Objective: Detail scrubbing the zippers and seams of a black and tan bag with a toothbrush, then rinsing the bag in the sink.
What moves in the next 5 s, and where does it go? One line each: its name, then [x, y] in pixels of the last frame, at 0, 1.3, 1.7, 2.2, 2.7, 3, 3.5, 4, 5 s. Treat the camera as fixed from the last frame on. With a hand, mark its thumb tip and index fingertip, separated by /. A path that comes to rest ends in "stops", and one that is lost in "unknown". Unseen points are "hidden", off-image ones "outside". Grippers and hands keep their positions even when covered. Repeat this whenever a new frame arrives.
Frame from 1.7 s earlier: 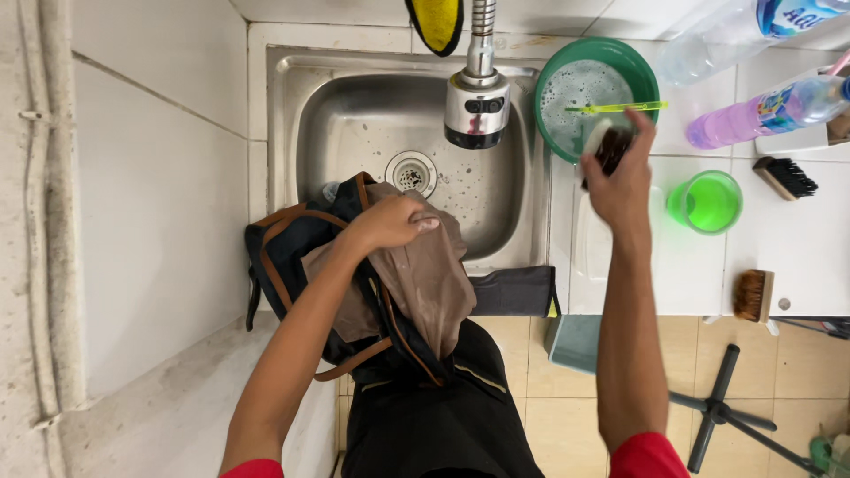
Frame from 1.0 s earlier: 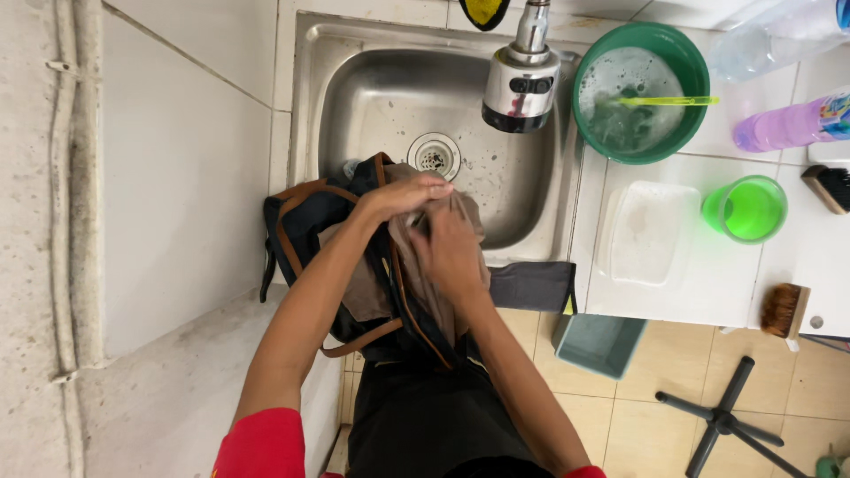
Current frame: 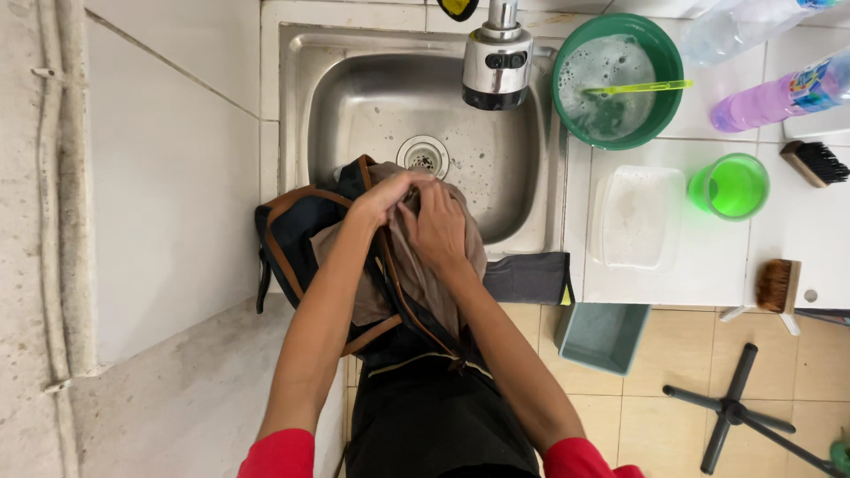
black and tan bag: [375, 266] [385, 263] [389, 274] [358, 284] [359, 259] [364, 258] [363, 262] stops
white-bristled scrub brush: [412, 202] [473, 303] [501, 222] [302, 163] [399, 171] [477, 203] [522, 197] [532, 202] [636, 65]
left hand: [429, 175]/[427, 186] [414, 219]/[412, 232] [365, 362]/[367, 381] [318, 392]/[324, 398] [404, 297]/[363, 285] [407, 305]/[368, 282] [410, 303]/[374, 282] [408, 295]/[369, 286] [372, 299]/[326, 305]
right hand: [401, 202]/[417, 187] [468, 311]/[480, 291] [456, 202]/[479, 194] [311, 188]/[313, 170] [370, 188]/[391, 171] [442, 218]/[467, 200] [488, 201]/[514, 190] [499, 207]/[524, 194] [609, 78]/[633, 64]

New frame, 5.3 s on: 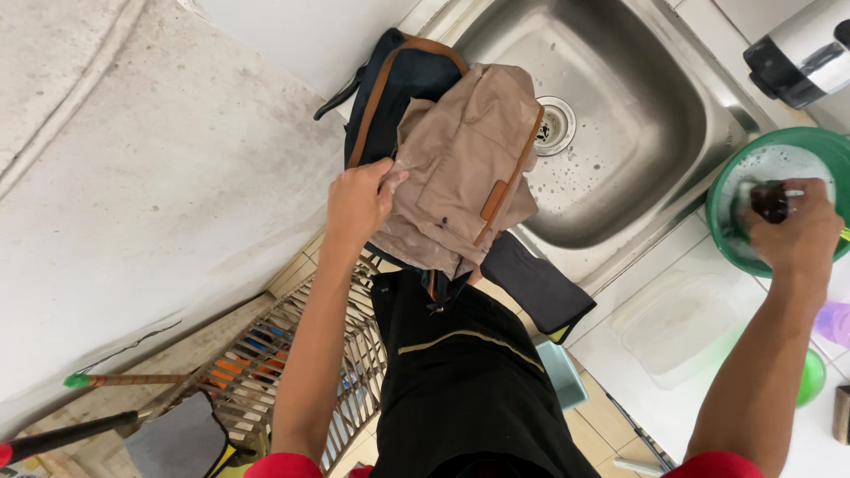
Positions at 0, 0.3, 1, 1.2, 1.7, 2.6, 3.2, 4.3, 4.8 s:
black and tan bag: [444, 162] [442, 161] [455, 152] [452, 155] [460, 151] [451, 163] [457, 154] [457, 163] [449, 166]
white-bristled scrub brush: [764, 203] [568, 214] [404, 211] [486, 259] [482, 266] [485, 231] [453, 218] [773, 204] [803, 227]
left hand: [403, 174]/[374, 192] [377, 181]/[361, 195] [399, 182]/[413, 187] [376, 149]/[395, 152] [409, 115]/[411, 144] [398, 150]/[400, 170] [385, 219]/[400, 162] [403, 142]/[402, 127] [406, 131]/[407, 137]
right hand: [746, 213]/[786, 187] [578, 199]/[589, 178] [394, 215]/[405, 195] [476, 271]/[481, 252] [464, 269]/[475, 258] [474, 234]/[490, 217] [439, 217]/[468, 199] [753, 199]/[785, 193] [848, 222]/[811, 193]

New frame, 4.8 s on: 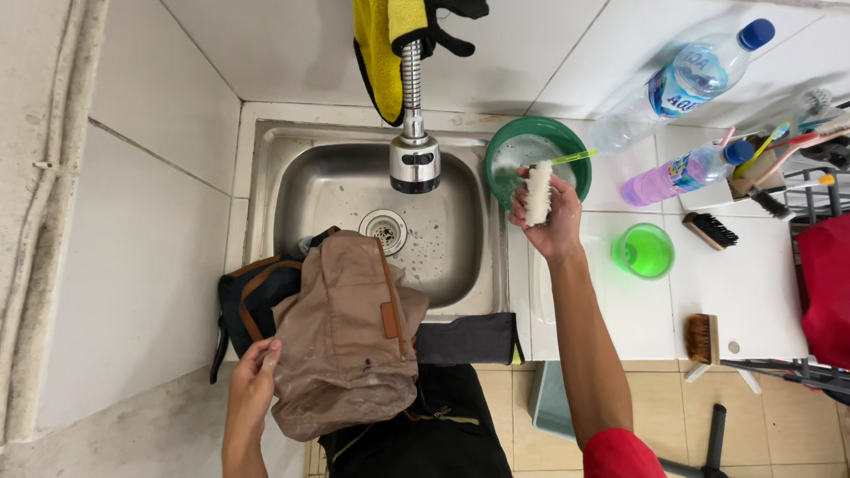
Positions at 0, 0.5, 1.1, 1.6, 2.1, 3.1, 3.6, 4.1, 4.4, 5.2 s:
white-bristled scrub brush: [537, 194] [332, 323] [365, 334] [427, 289] [414, 273] [346, 294] [334, 296] [316, 396] [300, 362] [366, 327]
left hand: [276, 341]/[283, 341] [307, 311]/[318, 305] [288, 351]/[304, 343] [277, 357]/[298, 366] [296, 348]/[304, 362] [325, 311]/[330, 323] [263, 291]/[278, 308] [275, 272]/[294, 274] [266, 274]/[278, 270] [256, 272]/[269, 294]
right hand: [548, 176]/[521, 175] [316, 337]/[342, 309] [363, 344]/[376, 319] [422, 301]/[422, 283] [404, 286]/[406, 267] [334, 296]/[346, 278] [327, 304]/[324, 279] [316, 412]/[290, 412] [290, 381]/[285, 361] [355, 331]/[363, 310]

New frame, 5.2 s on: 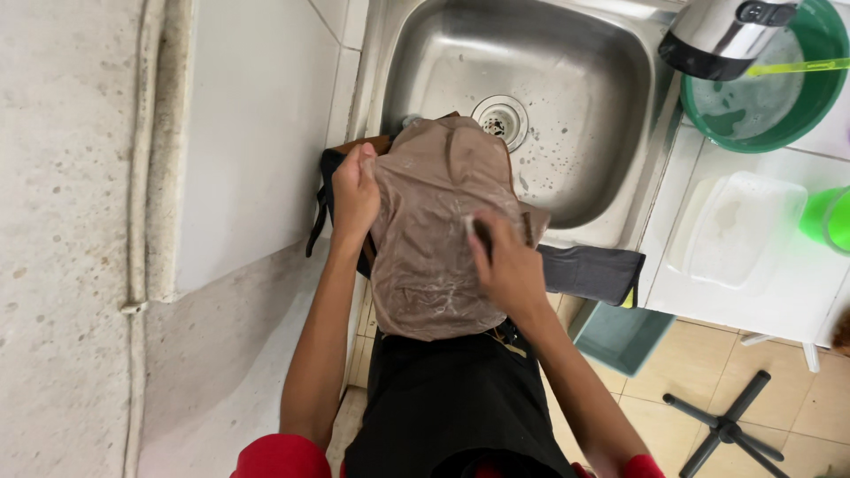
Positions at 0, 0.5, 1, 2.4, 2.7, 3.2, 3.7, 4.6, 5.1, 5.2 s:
black and tan bag: [428, 223] [447, 224] [447, 225] [430, 224] [431, 223] [426, 223] [427, 227] [423, 227] [435, 215] [431, 233]
white-bristled scrub brush: [478, 235] [813, 108] [707, 85] [504, 146] [407, 163] [422, 155] [389, 150] [418, 119] [564, 61] [593, 64]
left hand: [366, 147]/[376, 176] [443, 188]/[427, 191] [464, 208]/[457, 189] [362, 168]/[361, 204] [352, 150]/[371, 143] [369, 144]/[381, 137] [351, 156]/[372, 157] [370, 196]/[373, 215] [382, 176]/[373, 172] [464, 194]/[439, 168]
right hand: [467, 237]/[477, 215] [788, 98]/[840, 78] [711, 102]/[714, 75] [491, 157]/[493, 145] [394, 164]/[397, 144] [410, 153]/[416, 136] [371, 152]/[375, 134] [414, 136]/[418, 121] [539, 73]/[570, 30] [653, 53]/[659, 42]

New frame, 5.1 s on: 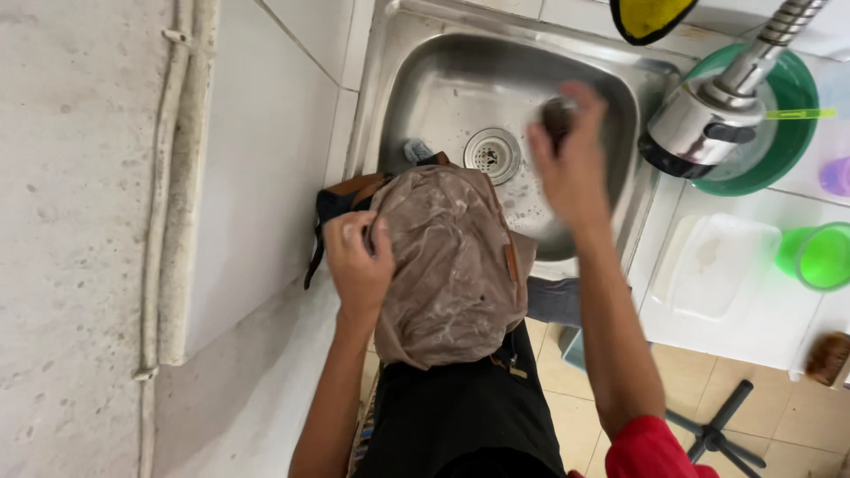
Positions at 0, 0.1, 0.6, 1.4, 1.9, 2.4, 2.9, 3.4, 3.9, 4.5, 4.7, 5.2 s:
black and tan bag: [432, 262] [428, 273] [438, 265] [431, 267] [433, 262] [427, 260] [433, 265] [450, 280] [436, 276] [447, 268] [423, 289] [420, 306]
white-bristled scrub brush: [555, 122] [582, 125] [715, 138] [438, 179] [513, 174] [727, 139] [651, 220] [600, 270] stops
lime green toothbrush: [794, 114] [794, 114] [794, 114] [794, 114] [794, 114] [794, 114] [794, 114] [794, 121] [752, 140] [743, 146] [548, 311] [530, 331]
left hand: [381, 221]/[373, 216] [459, 233]/[436, 206] [458, 279]/[447, 279] [370, 227]/[377, 214] [357, 192]/[350, 179] [477, 284]/[467, 294] [487, 284]/[456, 270] [579, 278]/[563, 261] [484, 270]/[465, 261] [495, 277]/[465, 265] [471, 288]/[464, 304] [501, 292]/[503, 285]
right hand: [532, 127]/[562, 90] [639, 116]/[644, 107] [688, 140]/[715, 107] [428, 184]/[435, 163] [498, 181]/[504, 160] [709, 153]/[744, 115] [637, 230]/[643, 198] [727, 144]/[738, 113] [740, 151]/[728, 157] [744, 164]/[732, 154] [570, 300]/[559, 298] [497, 277]/[491, 279]

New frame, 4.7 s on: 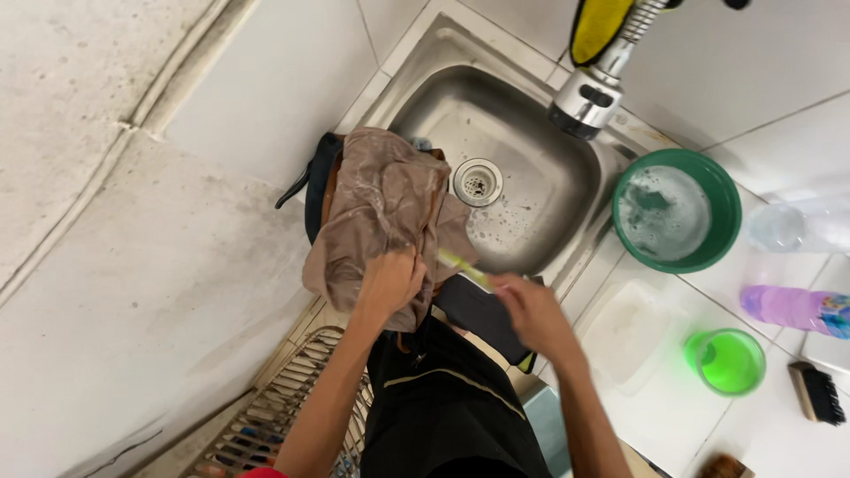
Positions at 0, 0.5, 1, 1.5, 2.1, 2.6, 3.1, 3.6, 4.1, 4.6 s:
lime green toothbrush: [469, 271] [451, 285] [434, 299] [438, 300] [454, 305] [445, 274] [435, 243] [452, 238] [447, 226] [409, 275]
left hand: [420, 259]/[408, 272] [442, 258]/[447, 260] [383, 223]/[385, 244] [378, 226]/[394, 231] [374, 232]/[382, 262] [377, 233]/[385, 237] [381, 195]/[394, 198] [370, 194]/[383, 216] [376, 190]/[372, 228] [372, 179]/[375, 213]
right hand: [495, 292]/[488, 289] [446, 261]/[441, 262] [437, 306]/[435, 303] [446, 304]/[455, 314] [476, 307]/[477, 334] [442, 271]/[445, 289] [441, 236]/[441, 258] [472, 239]/[473, 261] [441, 228]/[432, 218] [414, 283]/[414, 282]

